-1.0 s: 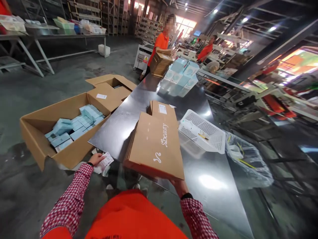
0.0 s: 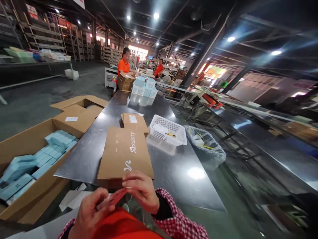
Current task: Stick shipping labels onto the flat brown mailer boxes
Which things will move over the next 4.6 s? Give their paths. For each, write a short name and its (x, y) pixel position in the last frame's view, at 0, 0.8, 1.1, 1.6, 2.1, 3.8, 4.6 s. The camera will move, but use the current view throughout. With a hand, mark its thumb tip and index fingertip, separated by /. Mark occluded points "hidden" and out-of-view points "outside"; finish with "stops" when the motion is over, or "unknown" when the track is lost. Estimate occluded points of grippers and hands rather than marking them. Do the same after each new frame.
strip of shipping labels: (114, 198) (128, 194) (127, 195) (113, 197) (133, 188) (125, 182) (113, 188)
flat brown mailer box: (126, 153) (126, 153) (126, 153) (128, 155) (176, 160) (170, 163) (170, 163)
white shipping label: hidden (127, 139) (127, 140) (131, 141) (176, 148) (168, 155) (168, 155)
left hand: (110, 200)/(109, 201) (123, 183)/(126, 183) (121, 184)/(123, 184) (106, 185)/(108, 182) (124, 177)/(125, 175) (119, 184)/(121, 180) (102, 188)/(104, 185)
right hand: (130, 188)/(123, 187) (127, 141)/(131, 125) (127, 134)/(128, 129) (148, 162)/(147, 158) (193, 167)/(190, 164) unknown

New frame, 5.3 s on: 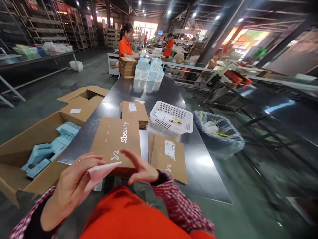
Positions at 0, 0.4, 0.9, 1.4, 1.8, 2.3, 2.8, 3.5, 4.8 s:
strip of shipping labels: (101, 174) (88, 181) (96, 176) (103, 180) (102, 180) (98, 185) (85, 189) (74, 192) (110, 176)
flat brown mailer box: (117, 141) (117, 141) (117, 141) (117, 141) (117, 141) (118, 143) (173, 157) stops
white shipping label: hidden hidden hidden (123, 130) (120, 133) (123, 130) (174, 146) stops
left hand: (93, 172)/(103, 164) (73, 174)/(73, 156) (95, 175)/(96, 167) (96, 176)/(101, 171) (99, 172)/(104, 170) (95, 178)/(97, 177) (79, 182)/(87, 178) (61, 205)/(57, 177) (106, 175)/(111, 173)
right hand: (130, 182)/(124, 152) (97, 185)/(92, 179) (104, 173)/(99, 172) (121, 127)/(123, 121) (114, 132)/(118, 120) (136, 140)/(139, 142) (188, 158)/(188, 157) (86, 191)/(83, 190) (122, 134)/(128, 123)

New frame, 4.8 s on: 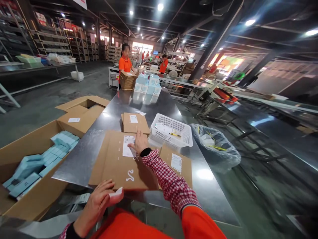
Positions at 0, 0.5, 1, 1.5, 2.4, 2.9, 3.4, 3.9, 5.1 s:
strip of shipping labels: (115, 197) (110, 198) (101, 201) (95, 199) (110, 192) (115, 191) (110, 194) (112, 193) (113, 192)
flat brown mailer box: (127, 161) (125, 161) (147, 167) (172, 173) (172, 173) (172, 173) (172, 173) hidden hidden
flat brown mailer box: hidden hidden (119, 159) (119, 159) (119, 159) (119, 159) (120, 159) (176, 174) (183, 175)
white shipping label: (129, 146) (128, 147) (148, 155) (174, 166) (174, 166) (174, 166) (174, 166) hidden hidden
white shipping label: hidden hidden hidden hidden (127, 143) (123, 143) (124, 146) (180, 167) (185, 168)
left hand: (111, 196)/(115, 193) (103, 193)/(107, 191) (97, 195)/(105, 190) (84, 204)/(81, 176) (96, 194)/(101, 190) (102, 190)/(105, 188) (95, 194)/(97, 190) (98, 194)/(102, 193) (98, 193)/(103, 190)
right hand: (126, 147)/(131, 135) (147, 152)/(149, 155) unknown

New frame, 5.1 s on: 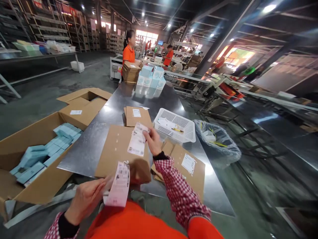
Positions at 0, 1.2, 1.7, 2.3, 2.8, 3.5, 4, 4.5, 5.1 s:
strip of shipping labels: (118, 184) (115, 188) (124, 182) (110, 181) (112, 177) (120, 178) (118, 177) (119, 177) (111, 194)
flat brown mailer box: (123, 153) (126, 155) (184, 171) (184, 171) (184, 171) (184, 171) (184, 171) hidden hidden
flat brown mailer box: hidden hidden (123, 152) (123, 152) (123, 152) (123, 152) (125, 153) (178, 167) (182, 168)
white shipping label: (138, 139) (134, 143) (183, 162) (183, 162) (183, 162) (183, 162) (183, 162) hidden hidden
white shipping label: hidden hidden hidden hidden (121, 165) (126, 142) (127, 142) (178, 157) (178, 158)
left hand: (105, 184)/(108, 181) (107, 184)/(108, 183) (115, 183)/(119, 181) (112, 180)/(109, 171) (106, 175)/(107, 170) (108, 179)/(113, 178) (103, 181)/(105, 180) (105, 182)/(106, 180) (107, 196)/(102, 180)
right hand: (140, 136)/(139, 134) (156, 158)/(155, 157) (161, 178)/(157, 161) (112, 184)/(114, 176) (130, 155)/(128, 157) (121, 141)/(124, 131) (143, 153)/(146, 154) (190, 168)/(192, 166) (121, 189)/(116, 186)

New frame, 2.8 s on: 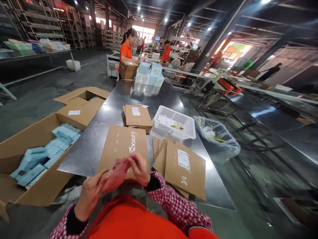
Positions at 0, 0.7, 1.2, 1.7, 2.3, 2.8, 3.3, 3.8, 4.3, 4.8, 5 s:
strip of shipping labels: (113, 178) (121, 178) (120, 177) (121, 177) (113, 195) (118, 175) (112, 183) (107, 186) (117, 185) (103, 182) (105, 183)
flat brown mailer box: (124, 150) (124, 150) (125, 153) (179, 164) (183, 166) (183, 166) (183, 166) (183, 166) hidden hidden hidden
flat brown mailer box: hidden hidden hidden (124, 153) (124, 153) (124, 153) (124, 153) (125, 154) (173, 163) (192, 170) (192, 170)
white shipping label: (122, 165) (127, 141) (127, 141) (179, 155) (179, 156) (179, 156) (179, 156) (179, 156) hidden hidden hidden
white shipping label: hidden hidden hidden hidden hidden (131, 148) (127, 142) (126, 143) (169, 150) (190, 160) (190, 160)
left hand: (107, 177)/(108, 171) (110, 180)/(114, 178) (105, 182)/(106, 181) (106, 183)/(108, 180) (109, 198)/(103, 181) (108, 180)/(109, 177) (108, 178)/(112, 176) (101, 181)/(103, 179) (112, 182)/(116, 179) (90, 174)/(89, 164) (103, 184)/(96, 165)
right hand: (131, 155)/(129, 158) (121, 140)/(124, 130) (144, 152)/(147, 153) (192, 165)/(193, 163) (123, 190)/(118, 187) (138, 142)/(135, 142) (127, 142)/(129, 129) (146, 143)/(148, 142) (190, 162)/(188, 160) unknown

